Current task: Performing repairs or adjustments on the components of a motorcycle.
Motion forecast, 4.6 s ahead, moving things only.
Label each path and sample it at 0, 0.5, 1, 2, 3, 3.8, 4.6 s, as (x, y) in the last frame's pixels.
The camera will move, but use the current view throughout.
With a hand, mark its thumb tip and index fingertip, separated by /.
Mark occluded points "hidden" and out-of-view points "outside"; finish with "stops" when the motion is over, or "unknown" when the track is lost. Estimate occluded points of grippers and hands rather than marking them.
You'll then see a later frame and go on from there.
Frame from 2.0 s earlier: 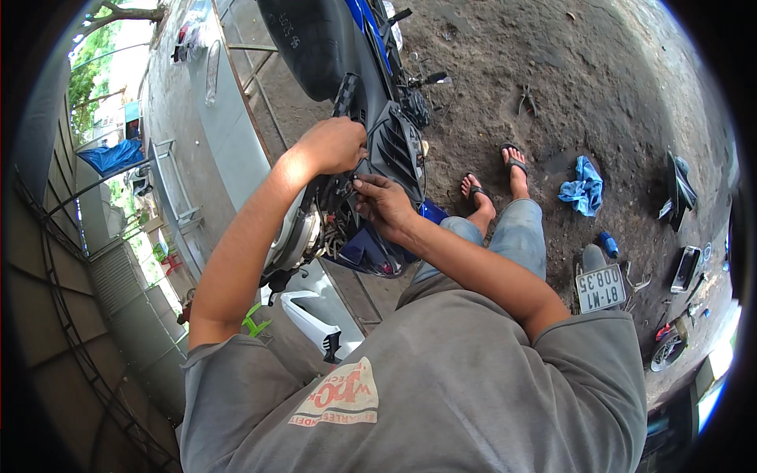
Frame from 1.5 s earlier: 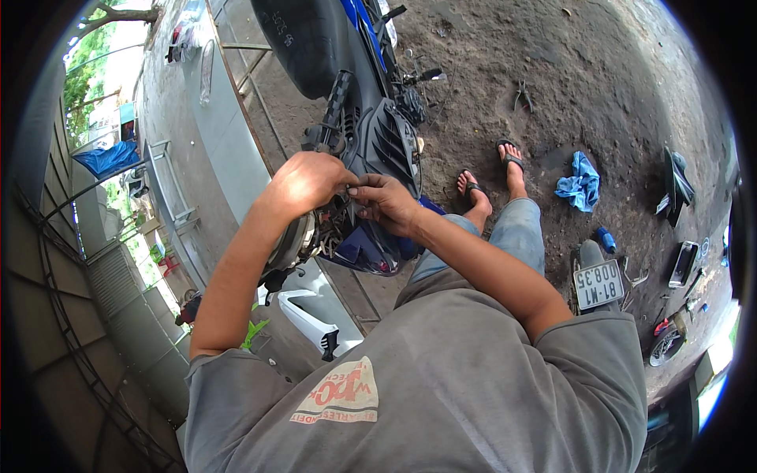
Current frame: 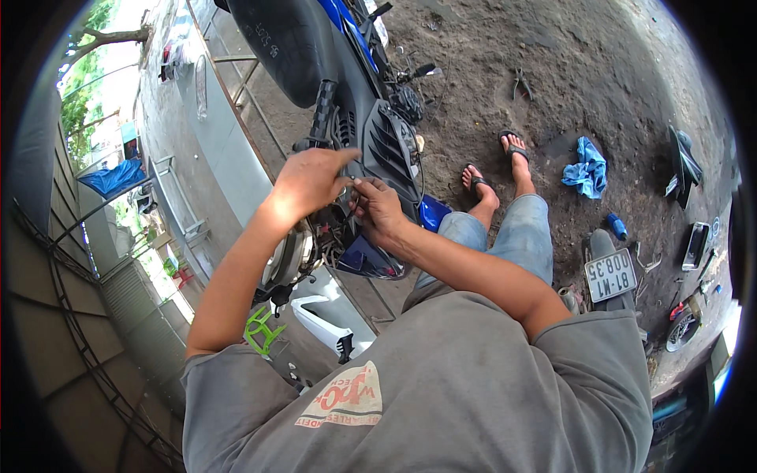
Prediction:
black clutch cable: (351, 187) (346, 186) (339, 188) stops
left hand: (345, 170)/(347, 167) (339, 161)/(331, 162) (339, 168)/(330, 165) (328, 183)/(321, 176) (334, 180)/(322, 177) (331, 178)/(319, 172) (324, 178)/(321, 166)
right hand: (356, 180)/(354, 184) (350, 181)/(351, 186) (342, 182)/(345, 187) (338, 184)/(339, 189) (341, 181)/(337, 184) (338, 178)/(336, 185) (342, 177)/(341, 181)

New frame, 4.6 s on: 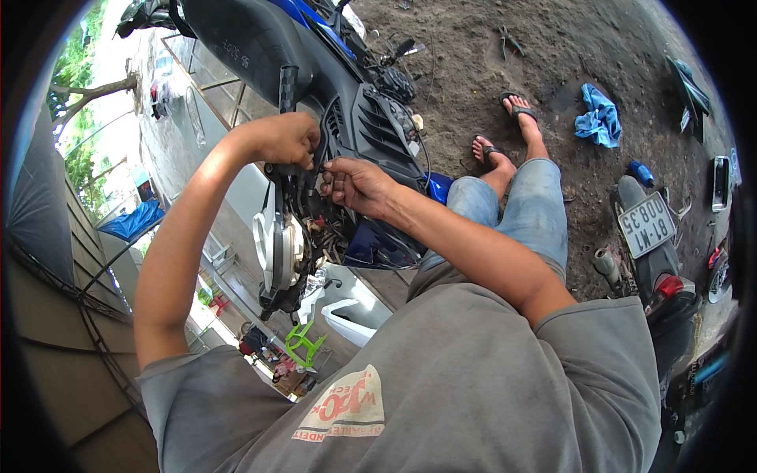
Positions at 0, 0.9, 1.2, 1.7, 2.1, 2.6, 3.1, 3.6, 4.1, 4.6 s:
left hand: (305, 168)/(300, 157) (303, 173)/(297, 155) (303, 173)/(300, 154) (302, 176)/(302, 154) (302, 174)/(303, 154) (300, 173)/(294, 156) (299, 175)/(291, 155) (299, 173)/(294, 155) (310, 168)/(302, 154) (331, 138)/(306, 135)

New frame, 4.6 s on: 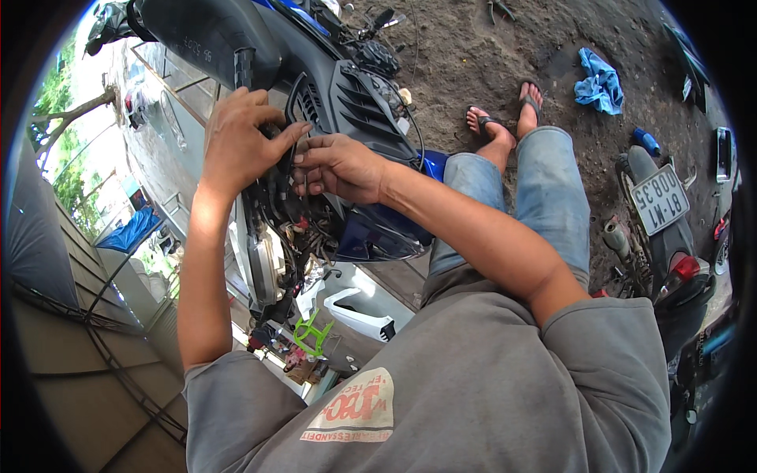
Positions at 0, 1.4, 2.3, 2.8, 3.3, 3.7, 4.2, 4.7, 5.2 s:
black clutch cable: (293, 164) (292, 161) (291, 161) (292, 158) (297, 162) (305, 167) (307, 180) (302, 193) (305, 217)
left hand: (302, 127)/(273, 127) (302, 117)/(277, 121) (303, 117)/(279, 119) (303, 117)/(280, 120) (305, 112)/(283, 118) (303, 104)/(287, 111) (304, 106)/(288, 114) stops
right hand: (299, 157)/(297, 161) (289, 150)/(293, 153) (290, 151)/(294, 158) (292, 150)/(296, 151) (298, 148)/(301, 154) (309, 158)/(305, 158) (307, 165)/(309, 171) (298, 180)/(298, 196) (306, 207)/(319, 213)

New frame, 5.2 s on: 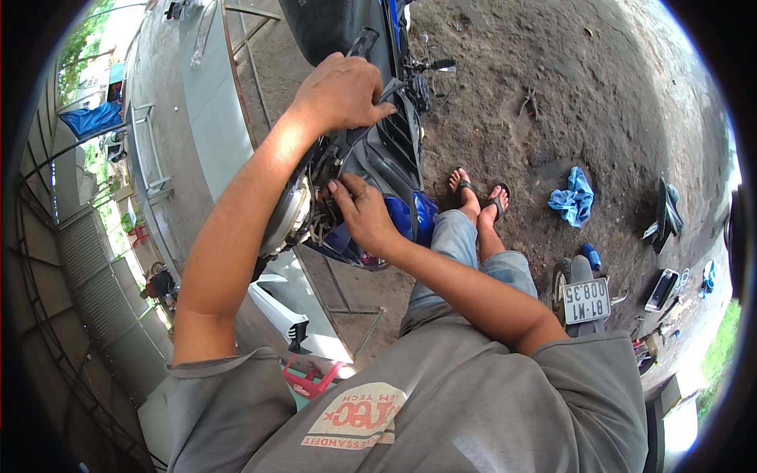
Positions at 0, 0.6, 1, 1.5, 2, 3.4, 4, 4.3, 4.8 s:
left hand: (388, 108)/(368, 101) (388, 107)/(366, 99) (387, 107)/(366, 98) (388, 105)/(366, 96) (387, 102)/(366, 93) (392, 62)/(373, 67) (320, 28)/(329, 40) (312, 37)/(321, 49) (333, 140)/(351, 139)
right hand: (334, 184)/(337, 194) (329, 189)/(335, 195) (325, 187)/(333, 194) (319, 179)/(330, 189) (320, 172)/(324, 184) (390, 135)/(410, 106) (378, 86)/(343, 70) (398, 96)/(344, 73) (392, 98)/(337, 83)

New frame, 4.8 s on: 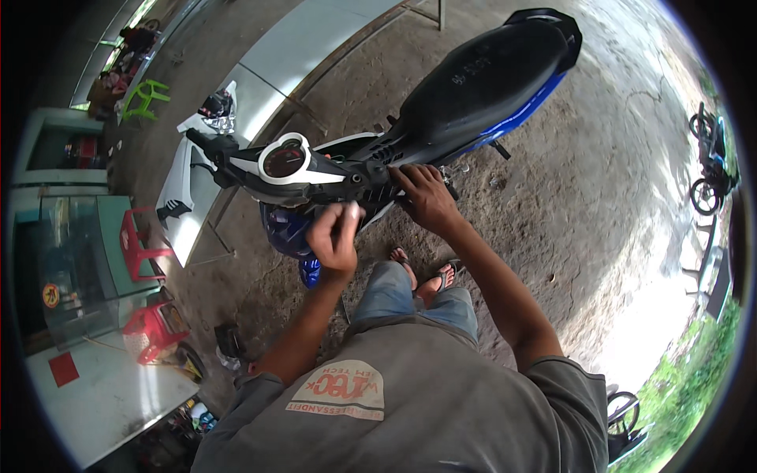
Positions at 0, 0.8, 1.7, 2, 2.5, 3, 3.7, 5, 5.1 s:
black clutch cable: hidden hidden (376, 225) (376, 225) (384, 212) (371, 219) stops
left hand: (355, 207)/(360, 212) (417, 262)/(415, 265) (424, 231)/(423, 232) (423, 229)/(422, 229) (409, 192)/(405, 189) (398, 180)/(390, 180) stops

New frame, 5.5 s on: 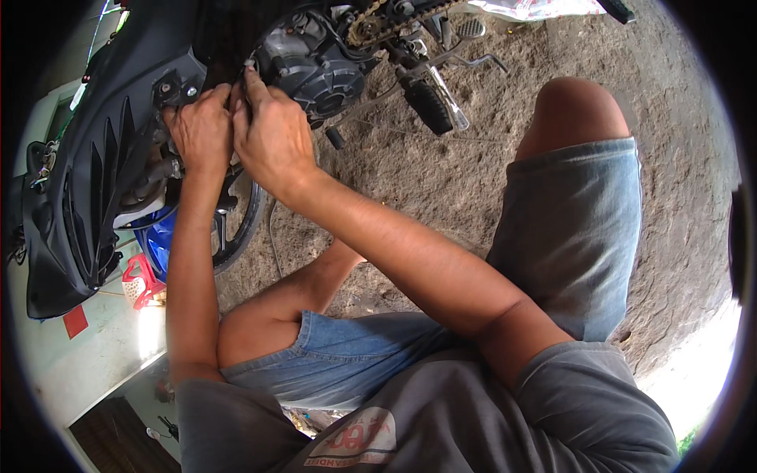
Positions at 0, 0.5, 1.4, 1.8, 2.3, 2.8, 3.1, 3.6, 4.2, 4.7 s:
left hand: (238, 85)/(227, 96) (234, 94)/(232, 89) (231, 93)/(228, 90) (235, 92)/(229, 92) (229, 99)/(230, 87) (226, 104)/(230, 86) (223, 106)/(226, 93) (230, 101)/(229, 93) (229, 102)/(229, 96) (227, 109)/(229, 92)
right hand: (246, 105)/(257, 85) (239, 105)/(249, 80) (235, 112)/(244, 79) (233, 114)/(247, 75) (230, 108)/(248, 78) (234, 105)/(247, 104) (243, 85)/(248, 94) (244, 79)/(241, 91) (242, 77)/(243, 91) (239, 83)/(240, 92)

